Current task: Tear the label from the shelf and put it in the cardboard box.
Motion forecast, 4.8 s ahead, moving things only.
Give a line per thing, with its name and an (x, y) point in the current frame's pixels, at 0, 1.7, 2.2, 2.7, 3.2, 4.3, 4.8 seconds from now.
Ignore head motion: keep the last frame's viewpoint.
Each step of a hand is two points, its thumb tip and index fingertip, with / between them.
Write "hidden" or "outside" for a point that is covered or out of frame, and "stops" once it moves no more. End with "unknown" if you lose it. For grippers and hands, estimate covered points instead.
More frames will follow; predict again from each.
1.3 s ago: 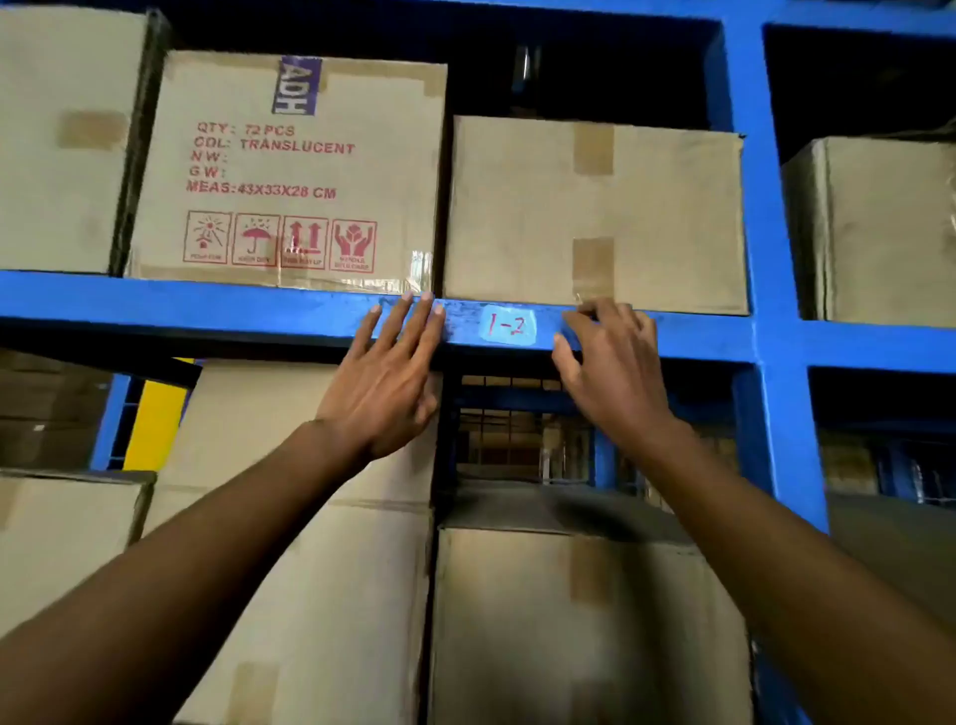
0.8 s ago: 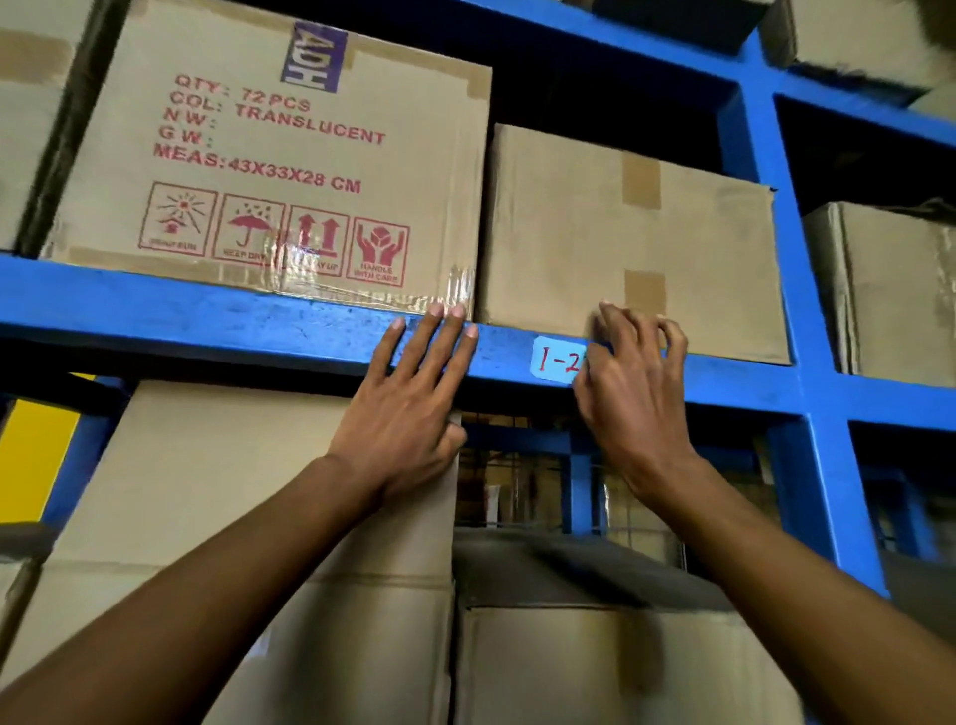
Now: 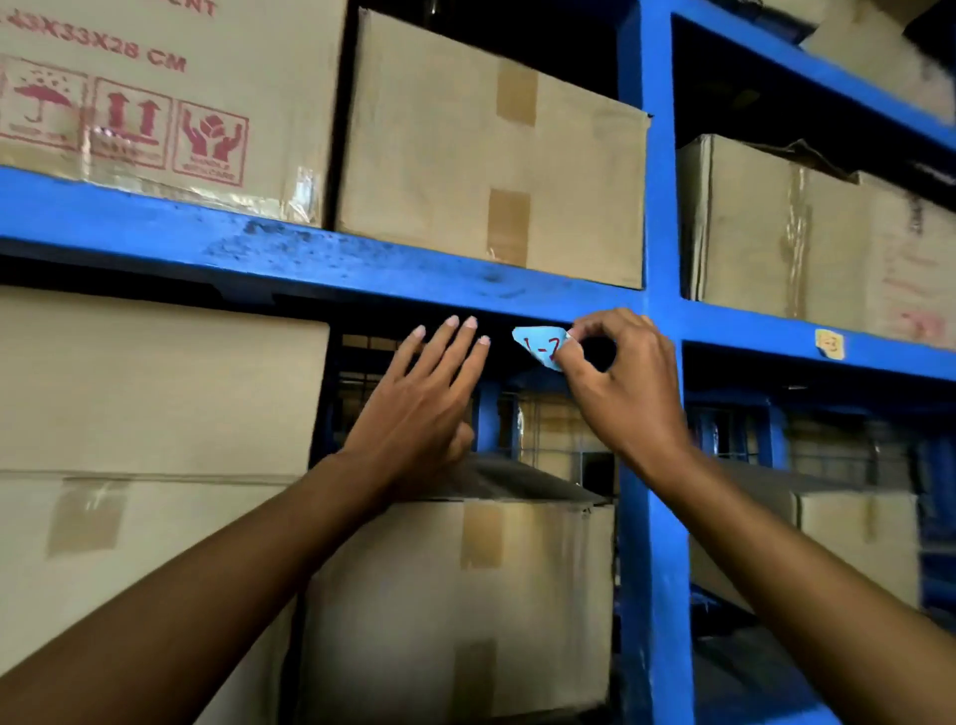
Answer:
light blue label marked 1-2: (541, 345) outside outside hidden hidden hidden hidden
left hand: (454, 432)/(471, 344) outside outside outside outside outside outside
right hand: (567, 342)/(567, 344) outside outside outside outside outside outside

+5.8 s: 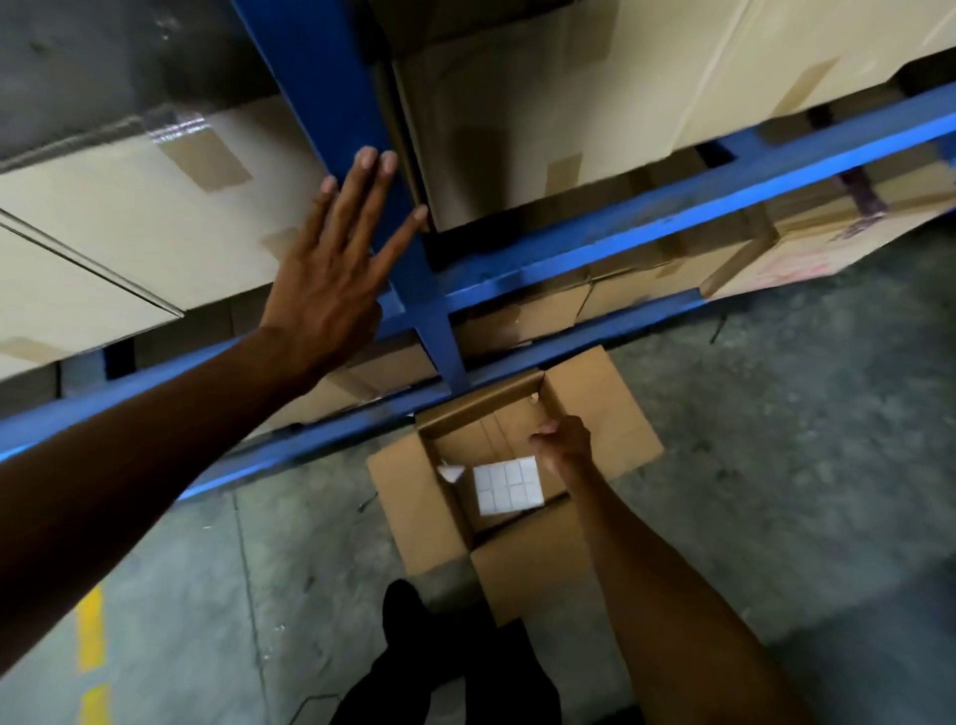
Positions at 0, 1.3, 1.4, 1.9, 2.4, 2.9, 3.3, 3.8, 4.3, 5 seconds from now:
pale orange label marked 1-3: hidden hidden hidden hidden hidden hidden hidden (501, 340) (522, 426) (495, 434)

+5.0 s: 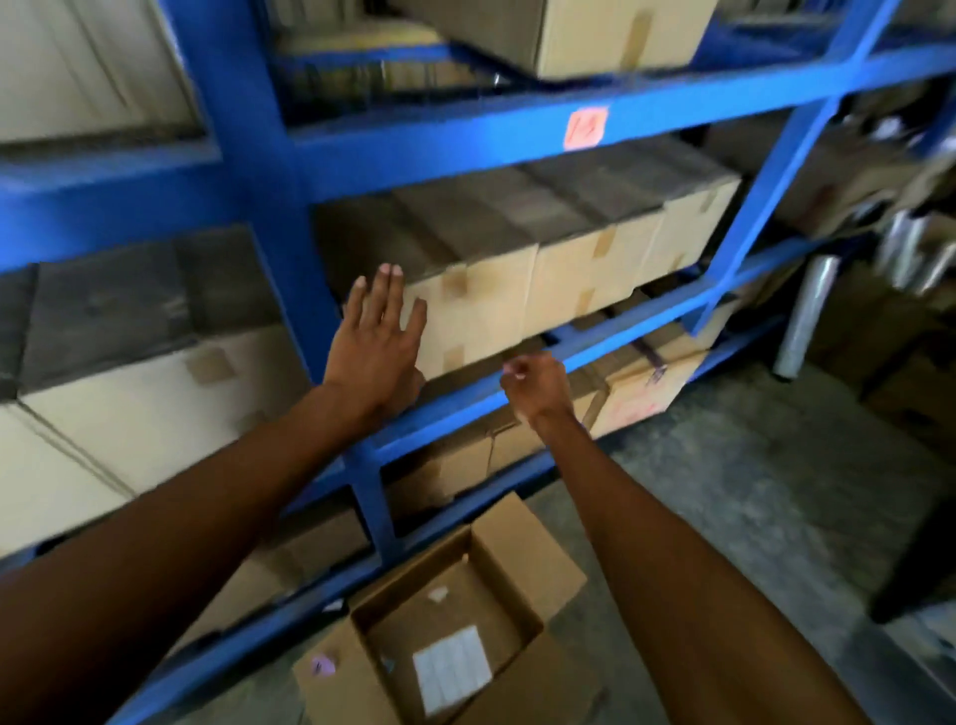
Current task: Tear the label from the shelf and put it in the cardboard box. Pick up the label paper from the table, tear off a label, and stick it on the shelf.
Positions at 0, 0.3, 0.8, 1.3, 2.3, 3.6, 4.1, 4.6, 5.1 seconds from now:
salmon pink label marked 1-5: (586, 127) (586, 127) (581, 133) (565, 133) (410, 531) hidden hidden hidden hidden
left hand: (418, 366)/(420, 290) (444, 253)/(454, 153) (455, 262)/(461, 150) (424, 275)/(440, 177) (329, 420)/(346, 360) (619, 619)/(630, 545) outside outside outside
right hand: (506, 377)/(504, 376) (583, 205)/(577, 201) (588, 140)/(596, 133) (561, 142)/(568, 156) (426, 539)/(427, 549) (730, 674)/(741, 664) outside outside outside

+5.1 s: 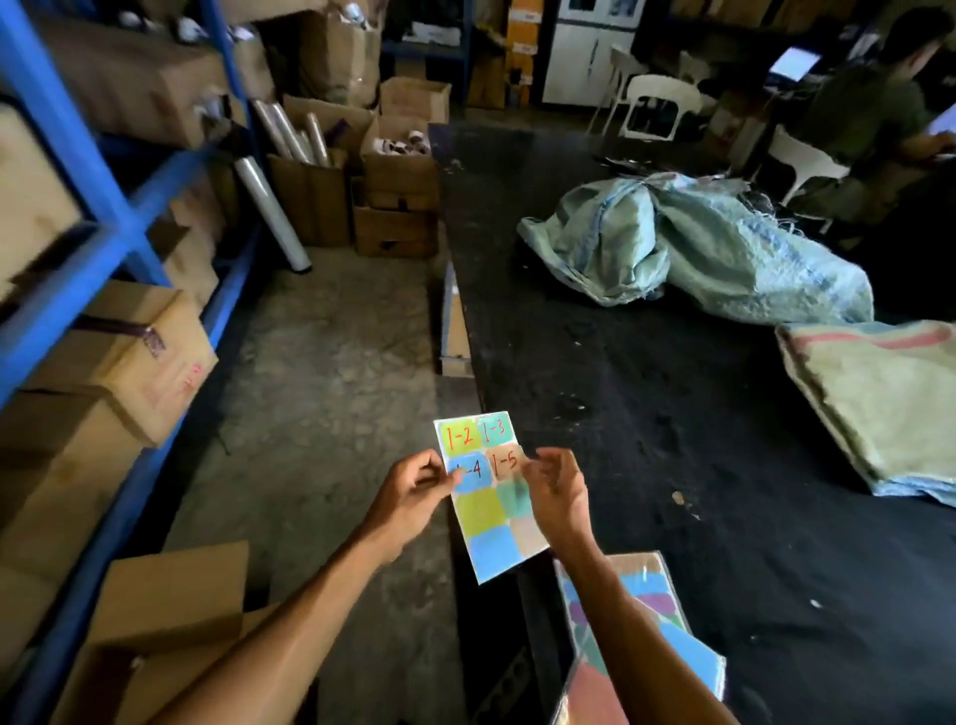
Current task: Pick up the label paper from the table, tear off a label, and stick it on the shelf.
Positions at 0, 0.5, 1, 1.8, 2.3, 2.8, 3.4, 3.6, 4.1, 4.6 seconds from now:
sheet of colored labels: (493, 495) outside hidden hidden hidden hidden hidden hidden hidden hidden
lime green label marked 1-2: (460, 437) outside hidden hidden hidden hidden hidden hidden hidden hidden
blue label marked 1-4: (469, 471) outside hidden hidden hidden hidden hidden hidden hidden hidden
left hand: (462, 474)/(451, 486) outside unknown
right hand: (528, 462)/(534, 460) outside unknown

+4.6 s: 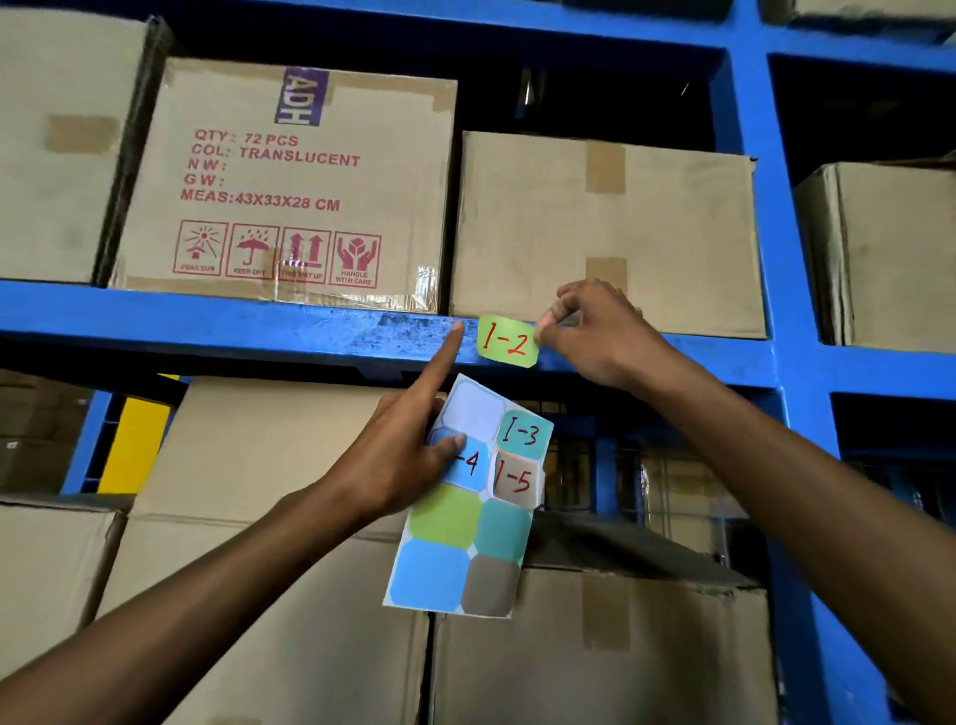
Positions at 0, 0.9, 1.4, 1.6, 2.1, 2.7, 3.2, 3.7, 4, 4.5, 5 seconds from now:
sheet of colored labels: (474, 496) (446, 491) (449, 493) (450, 493) (448, 493) (443, 484) (440, 485) (432, 477) (447, 491) (508, 519) (531, 520)
blue label marked 1-4: (460, 460) (449, 458) (451, 459) (452, 459) (453, 458) (449, 453) (445, 452) (437, 446) (448, 454) (483, 486) (504, 485)
left hand: (466, 431)/(457, 314) (446, 428)/(467, 331) (446, 430)/(467, 332) (446, 428)/(468, 332) (443, 423)/(469, 329) (441, 417)/(469, 327) (438, 420)/(470, 329) (437, 413)/(480, 311) (449, 426)/(470, 322) (483, 459)/(443, 363) (506, 460)/(484, 367)
right hand: (540, 327)/(536, 339) (535, 318)/(532, 327) (532, 315)/(531, 317) (533, 317)/(531, 318) (531, 321)/(526, 322) (551, 319)/(542, 308) (570, 396)/(540, 355) (551, 366)/(522, 318) (558, 372)/(548, 316) (592, 447)/(587, 429) (609, 435)/(602, 411)

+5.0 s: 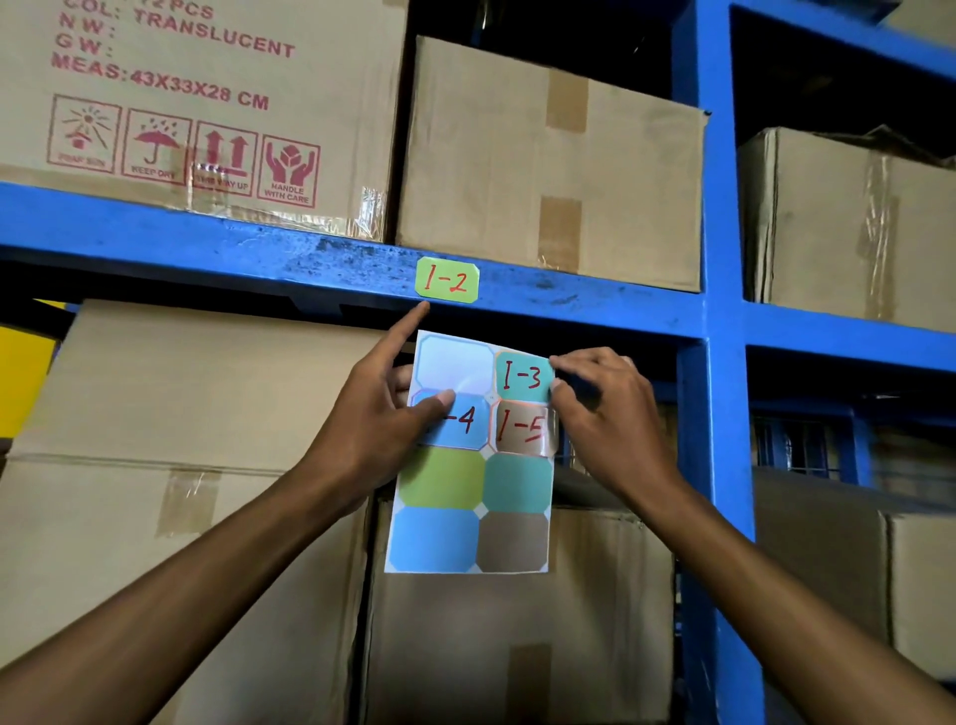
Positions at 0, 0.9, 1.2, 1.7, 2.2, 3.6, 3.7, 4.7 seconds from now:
sheet of colored labels: (476, 454) (485, 584) outside outside outside outside outside outside
blue label marked 1-4: (451, 420) (456, 533) outside outside outside outside stops
left hand: (455, 395)/(435, 299) (430, 495)/(445, 436) (329, 669)/(358, 611) outside outside outside outside outside
right hand: (556, 374)/(550, 352) (486, 523)/(485, 516) (416, 716)/(415, 710) outside outside outside outside outside

